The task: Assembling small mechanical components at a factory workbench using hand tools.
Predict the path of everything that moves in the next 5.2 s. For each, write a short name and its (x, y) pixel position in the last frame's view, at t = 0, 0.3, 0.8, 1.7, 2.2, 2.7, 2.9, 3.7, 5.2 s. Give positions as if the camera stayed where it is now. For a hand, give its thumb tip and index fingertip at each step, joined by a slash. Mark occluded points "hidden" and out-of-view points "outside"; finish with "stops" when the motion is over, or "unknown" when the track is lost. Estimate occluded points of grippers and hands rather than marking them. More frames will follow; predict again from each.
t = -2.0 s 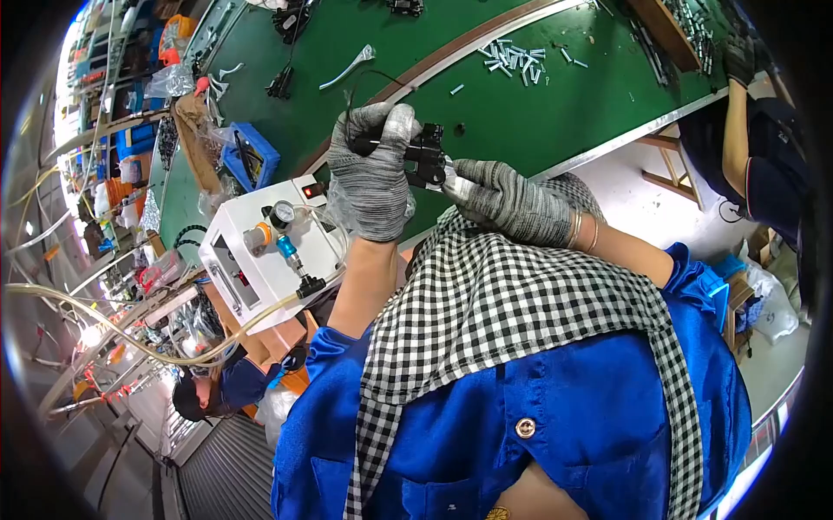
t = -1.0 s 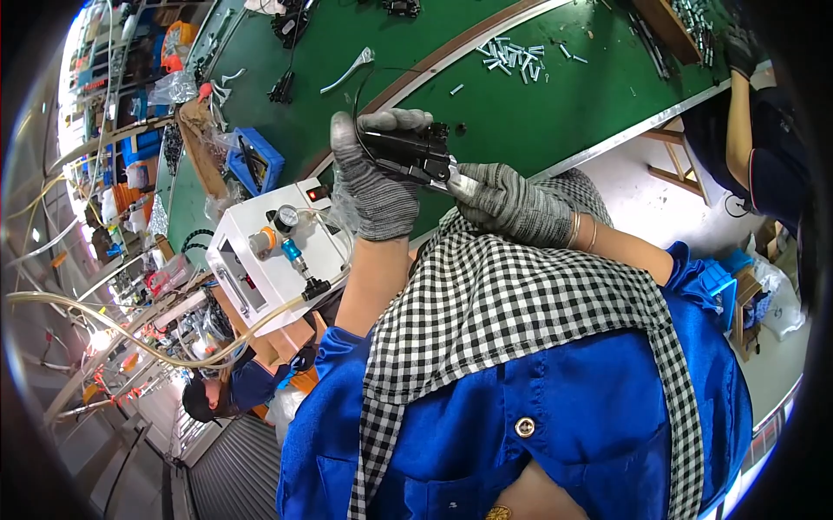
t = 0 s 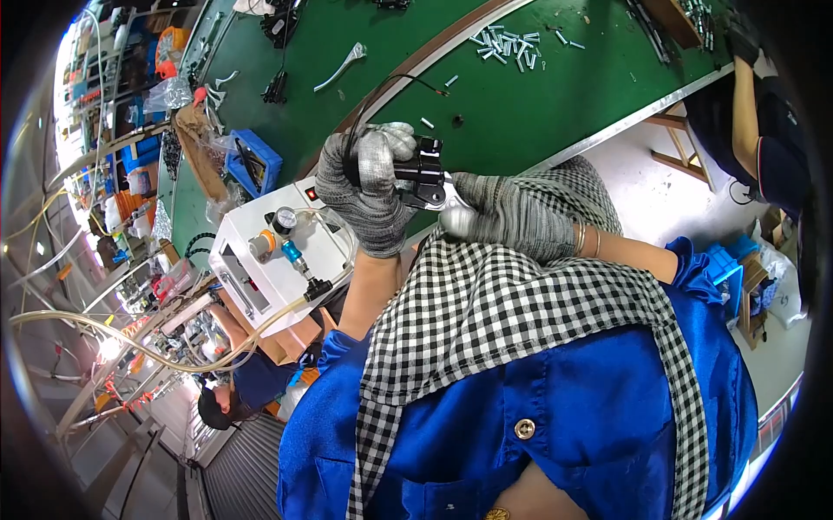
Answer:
left hand: (372, 140)/(379, 148) (389, 138)/(388, 139) (374, 129)/(389, 139) (360, 114)/(399, 139) (374, 119)/(405, 138) (386, 117)/(406, 140) (392, 108)/(410, 134) (383, 115)/(406, 140) (346, 145)/(382, 160)
right hand: (447, 212)/(436, 194) (448, 216)/(432, 188) (447, 211)/(429, 184) (440, 219)/(435, 202) (441, 225)/(438, 218) (444, 231)/(445, 224) (443, 225)/(442, 224) (444, 223)/(441, 225) (431, 220)/(433, 201)

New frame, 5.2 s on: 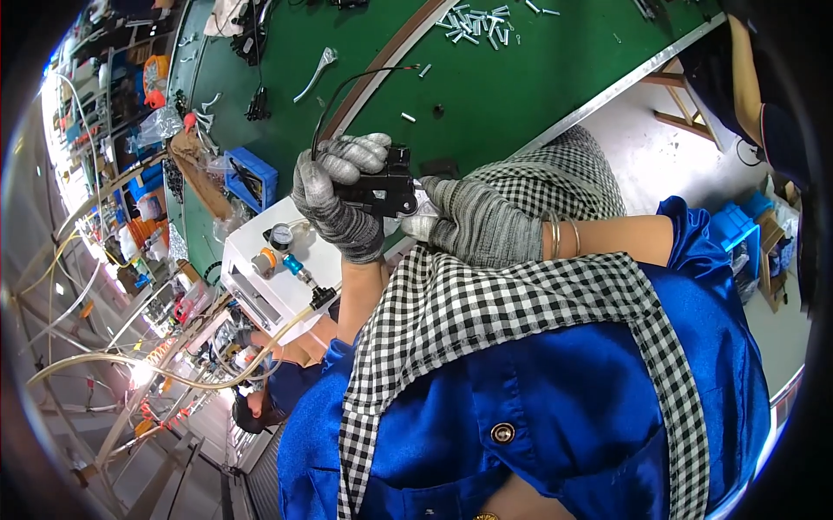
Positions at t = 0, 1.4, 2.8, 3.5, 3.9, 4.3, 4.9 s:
black brake lever housing with cable: (379, 185) (357, 158) (401, 107) (421, 120) (418, 114) (380, 116) (390, 142)
silver brake lever: (422, 203) (417, 185) (423, 129) (442, 139) (438, 134) (429, 126) (449, 142)
left hand: (308, 169)/(348, 177) (379, 158)/(380, 138) (374, 56)/(375, 65) (396, 72)/(392, 85) (400, 67)/(401, 78) (358, 74)/(372, 78) (373, 120)/(378, 128)
right hand: (412, 225)/(414, 203) (425, 174)/(415, 213) (422, 91)/(431, 146) (441, 102)/(447, 152) (442, 108)/(444, 150) (441, 143)/(455, 158) (529, 41)/(524, 34)

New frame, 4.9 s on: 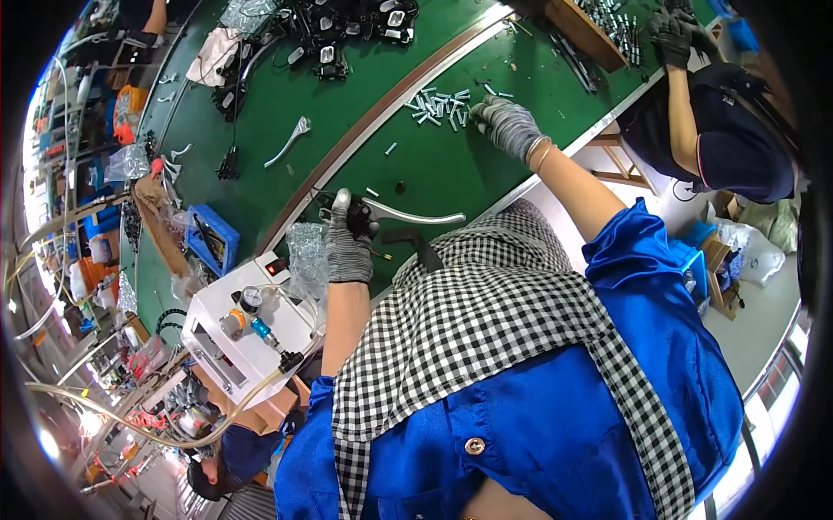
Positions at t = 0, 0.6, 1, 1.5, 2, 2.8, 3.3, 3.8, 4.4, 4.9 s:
silver brake lever: (411, 216) (419, 217) (419, 221) (424, 218) (424, 221) (425, 224) (430, 222) (428, 224) stops
left hand: (345, 193)/(347, 200) (347, 189)/(351, 197) (351, 193)/(354, 199) (357, 189)/(360, 197) (359, 193)/(361, 199) (362, 198)/(365, 203) (367, 194)/(369, 200) (364, 198)/(367, 203) (364, 193)/(366, 197) (354, 200)/(361, 206)
right hand: (484, 122)/(479, 115) (481, 118)/(479, 116) (488, 119)/(483, 115) (477, 117)/(473, 114) (472, 118)/(472, 116) (481, 110)/(479, 105) (474, 106)/(477, 101) (482, 115)/(481, 109) (481, 125)/(476, 118) (490, 129)/(485, 123)

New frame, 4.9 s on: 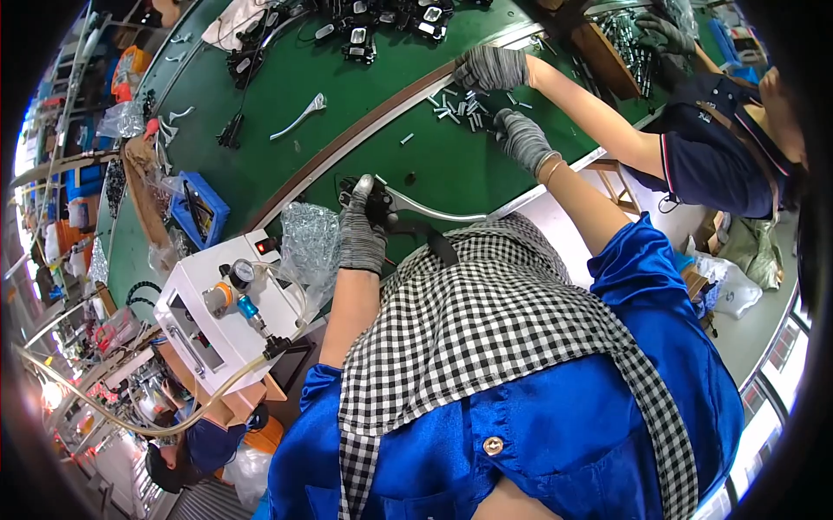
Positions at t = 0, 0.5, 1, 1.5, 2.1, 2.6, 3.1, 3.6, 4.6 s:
black brake lever housing with cable: (374, 201) (373, 196) (291, 94) (235, 38) (207, 21) (223, 8) hidden hidden hidden
silver brake lever: (432, 212) (434, 203) (350, 112) (248, 53) hidden hidden hidden hidden hidden
left hand: (366, 178)/(371, 186) (368, 172)/(373, 181) (296, 92)/(303, 97) (249, 58)/(268, 49) (211, 19)/(226, 16) (228, 27)/(230, 29) (266, 40)/(263, 34) (308, 112)/(304, 110) (173, 115)/(150, 137)
right hand: (504, 132)/(499, 125) (500, 126)/(495, 125) (384, 142)/(384, 130) (420, 142)/(425, 132) (482, 199)/(488, 198) (483, 203)/(487, 201) (482, 197)/(489, 197) (479, 202)/(481, 196) (518, 17)/outside

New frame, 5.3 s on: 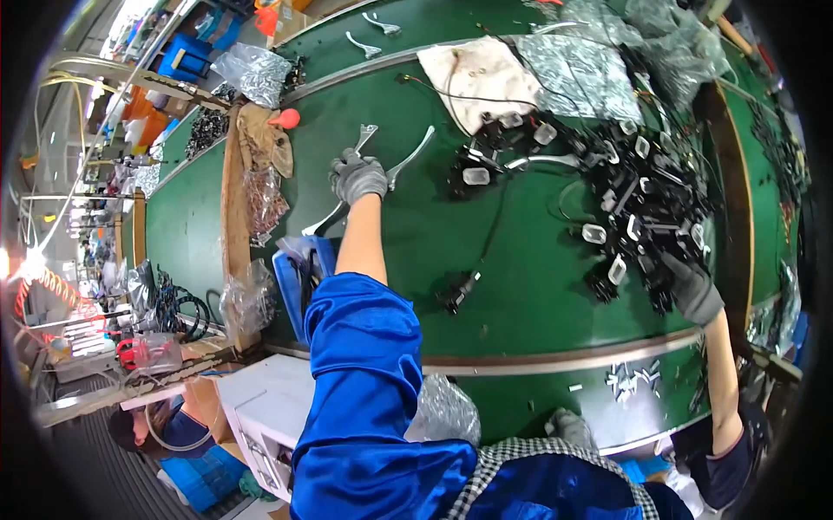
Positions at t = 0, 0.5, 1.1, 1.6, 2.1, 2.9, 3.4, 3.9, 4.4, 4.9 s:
black brake lever housing with cable: (609, 277) (609, 277) (609, 277) (609, 277) (589, 298) outside outside (589, 513) (579, 496) (555, 497)
silver brake lever: (363, 140) (443, 235) (614, 417) (596, 439) (592, 447) outside (618, 508) (611, 493) (615, 466) (560, 492)
silver brake lever: (411, 156) (469, 216) stops
silver brake lever: hidden (439, 293) (458, 296) stops
silver brake lever: (323, 220) (340, 222) stops
left hand: (376, 158)/(345, 151) (445, 257)/(431, 251) (601, 436)/(595, 422) (587, 298)/(572, 275) (595, 288)/(569, 275) outside outside/(610, 495) (575, 499)/(608, 467) (574, 485)/(581, 457) (565, 472)/(565, 456)
right hand: (680, 290)/(676, 270) (547, 418)/(551, 412) (618, 427)/(601, 415) (601, 438)/(586, 442) (588, 453)/(578, 452) outside outside/(601, 501) (599, 508)/(593, 491) (603, 473)/(594, 461) (561, 502)/(545, 493)

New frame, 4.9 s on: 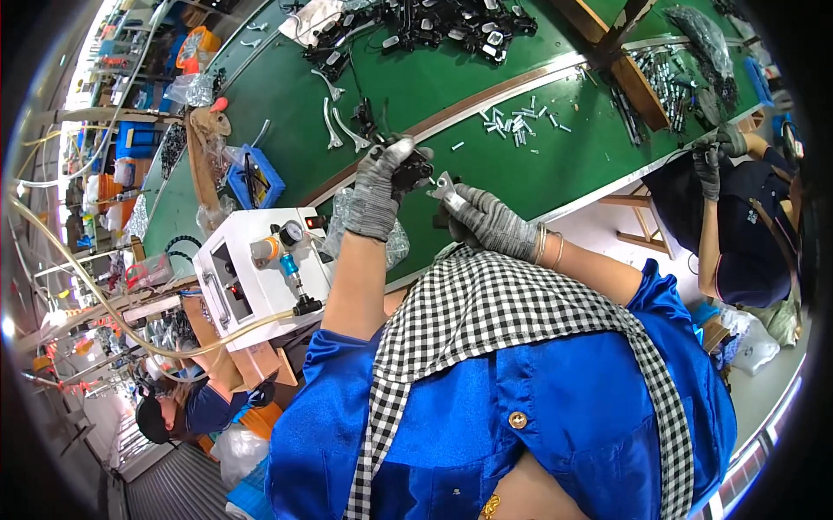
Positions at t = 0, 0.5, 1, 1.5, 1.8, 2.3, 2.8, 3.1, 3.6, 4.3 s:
black brake lever housing with cable: (411, 170) (433, 178) (441, 183) (445, 177) (437, 176) (440, 176) (436, 178) (440, 181) (437, 184) (447, 182)
left hand: (403, 142)/(411, 143) (439, 156)/(436, 158) (450, 162)/(447, 164) (451, 157)/(446, 157) (436, 151)/(436, 155) (444, 155)/(442, 157) (439, 159)/(437, 164) (445, 162)/(439, 166) (442, 162)/(436, 167) (452, 162)/(445, 166)

